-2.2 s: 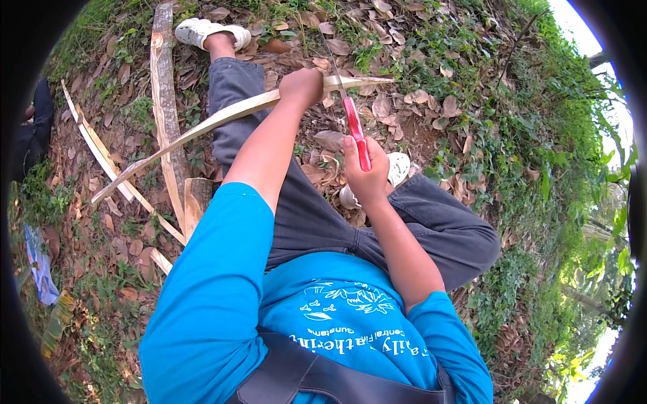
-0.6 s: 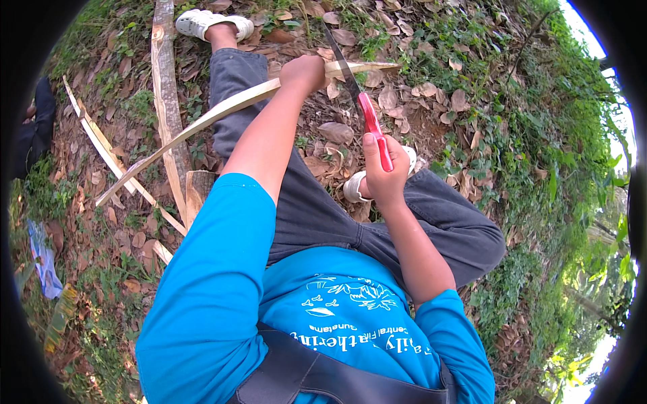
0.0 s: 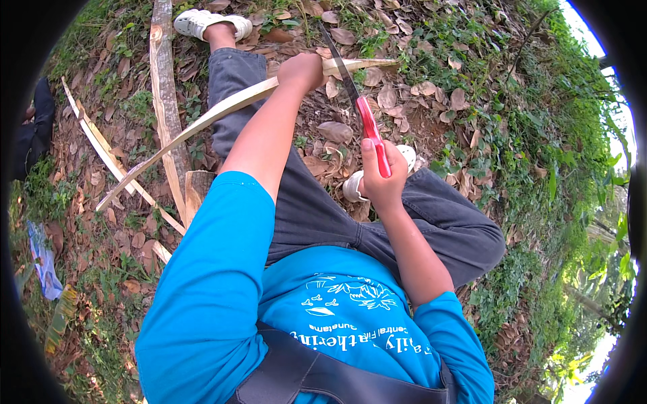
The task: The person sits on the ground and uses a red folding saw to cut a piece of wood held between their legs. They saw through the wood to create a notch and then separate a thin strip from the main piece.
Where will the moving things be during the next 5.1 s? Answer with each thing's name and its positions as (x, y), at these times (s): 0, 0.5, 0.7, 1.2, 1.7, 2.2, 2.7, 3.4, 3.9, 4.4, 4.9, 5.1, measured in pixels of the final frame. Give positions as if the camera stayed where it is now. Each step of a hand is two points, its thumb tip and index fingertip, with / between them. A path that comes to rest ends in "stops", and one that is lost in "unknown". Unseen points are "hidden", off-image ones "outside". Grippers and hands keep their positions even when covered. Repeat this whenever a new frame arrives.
red folding saw: (363, 105) (366, 121) (346, 81) (352, 95) (378, 135) (362, 98) (369, 111) (379, 140) (351, 68) (375, 121) (358, 98) (384, 142)
left hand: (323, 78)/(314, 69) (324, 77)/(315, 69) (325, 87)/(318, 79) (324, 83)/(316, 74) (324, 71)/(314, 60) (313, 63)/(303, 55) (320, 80)/(313, 73) (321, 80)/(313, 71) (322, 86)/(315, 79) (319, 72)/(311, 66) (312, 71)/(308, 69) (314, 68)/(310, 65)
right hand: (364, 142)/(369, 163) (364, 161)/(372, 181) (345, 109)/(353, 128) (348, 130)/(352, 146) (380, 175)/(378, 181) (367, 139)/(371, 155) (372, 149)/(374, 165) (381, 179)/(380, 187) (348, 99)/(352, 117) (377, 161)/(380, 177) (359, 137)/(360, 149) (385, 184)/(380, 188)

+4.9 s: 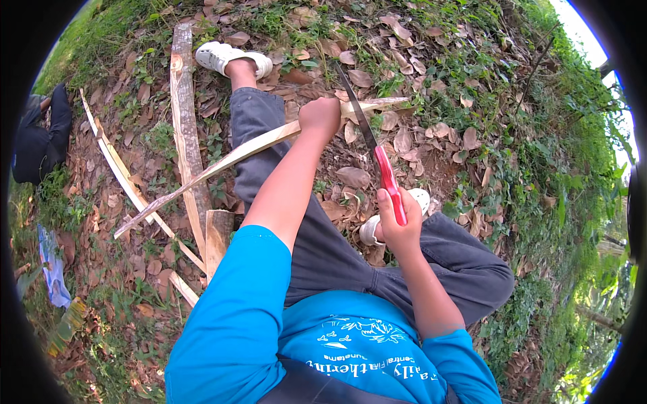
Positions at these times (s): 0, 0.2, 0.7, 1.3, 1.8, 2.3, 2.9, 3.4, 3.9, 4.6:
red folding saw: (380, 153) (403, 197) (367, 123) (367, 114) (403, 194) (373, 140) (361, 100) (381, 140) (400, 199) (390, 183)
right hand: (380, 192)/(380, 203) (403, 237)/(398, 240) (367, 155)/(370, 171) (367, 142)/(370, 160) (401, 232)/(400, 241) (371, 178)/(373, 189) (356, 120)/(359, 133) (380, 174)/(383, 189) (397, 235)/(399, 247) (390, 221)/(392, 232)

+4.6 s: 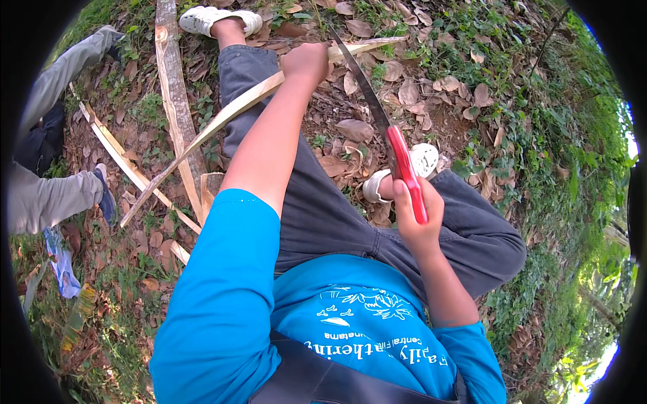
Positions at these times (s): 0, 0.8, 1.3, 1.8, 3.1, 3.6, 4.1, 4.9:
red folding saw: (393, 133) (413, 164) (361, 63) (355, 43) (362, 71) (399, 145) (336, 36) (345, 78)
left hand: (327, 64)/(321, 58) (323, 59)/(319, 54) (328, 69)/(327, 67) (332, 75)/(333, 73) (325, 69)/(325, 69) (326, 64)/(318, 59) (328, 70)/(328, 69) (314, 67)/(308, 63)
right hand: (393, 177)/(395, 188) (410, 207)/(411, 217) (360, 100)/(369, 118) (352, 70)/(360, 86) (363, 106)/(371, 123) (396, 184)/(398, 198) (341, 60)/(352, 75) (352, 119)/(361, 132)

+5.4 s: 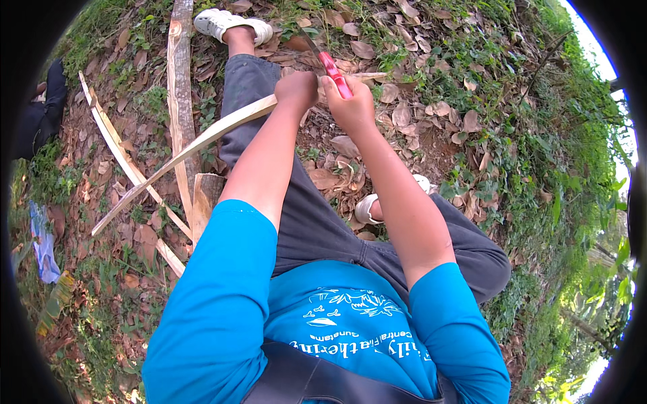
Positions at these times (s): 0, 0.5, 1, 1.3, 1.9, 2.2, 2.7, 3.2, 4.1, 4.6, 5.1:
red folding saw: (327, 61) (364, 132) (358, 134) (348, 102) (368, 159) (325, 68) (377, 154) (379, 148) (362, 129) (329, 105) (335, 105)
long curved pointed wood strip: (228, 122) (229, 124) (226, 123) (233, 125) (225, 124) (220, 124) (227, 121) (209, 139) stops
left hand: (312, 91)/(311, 89) (308, 86)/(299, 79) (306, 89)/(300, 83) (314, 91)/(307, 84) (307, 93)/(306, 88) (309, 101)/(308, 97) (307, 83)/(296, 76) (301, 85)/(296, 78) (308, 89)/(287, 83) (300, 91)/(289, 84) (302, 93)/(291, 85)
right hand: (326, 85)/(335, 99) (368, 169)/(374, 181) (360, 175)/(368, 188) (352, 136)/(358, 151) (370, 201)/(375, 214) (322, 89)/(331, 104) (375, 199)/(380, 214) (389, 194)/(389, 204) (369, 173)/(372, 187) (335, 143)/(344, 161) (347, 139)/(354, 119)

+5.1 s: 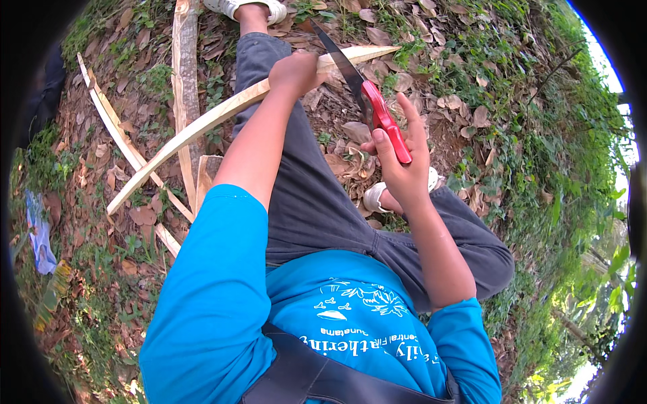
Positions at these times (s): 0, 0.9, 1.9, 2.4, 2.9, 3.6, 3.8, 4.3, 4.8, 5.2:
red folding saw: (369, 90) (360, 91) (382, 151) (344, 69) (371, 116) (341, 51) (349, 69) (364, 99) (355, 88) (355, 88)
right hand: (379, 127)/(386, 107) (366, 131)/(373, 101) (387, 202)/(396, 167) (348, 103)/(352, 72) (376, 159)/(384, 129) (343, 79)/(347, 54) (352, 105)/(358, 77) (369, 142)/(375, 110) (360, 131)/(366, 99) (363, 127)/(367, 97)

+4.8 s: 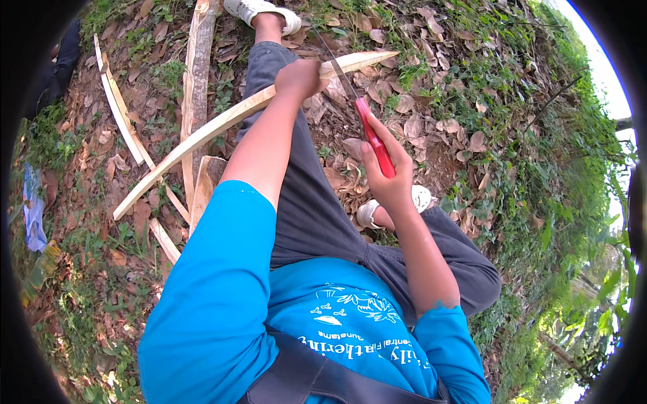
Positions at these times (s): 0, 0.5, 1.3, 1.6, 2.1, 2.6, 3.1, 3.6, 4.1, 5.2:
red folding saw: (362, 105) (362, 105) (360, 98) (344, 63) (377, 132) (356, 77) (369, 126) (358, 91) (347, 75) (389, 132)
left hand: (325, 81)/(316, 71) (330, 87)/(320, 76) (331, 86)/(320, 76) (329, 87)/(321, 78) (328, 86)/(318, 77) (333, 94)/(326, 85) (330, 88)/(322, 79) (326, 82)/(317, 74) (330, 81)/(321, 73) (324, 80)/(315, 69)
right hand: (363, 146)/(371, 116) (366, 143)/(373, 114) (364, 137)/(369, 108) (345, 93)/(350, 66) (379, 177)/(388, 146) (355, 107)/(360, 81) (368, 168)/(378, 139) (359, 130)/(365, 103) (348, 105)/(352, 77) (395, 177)/(401, 146)

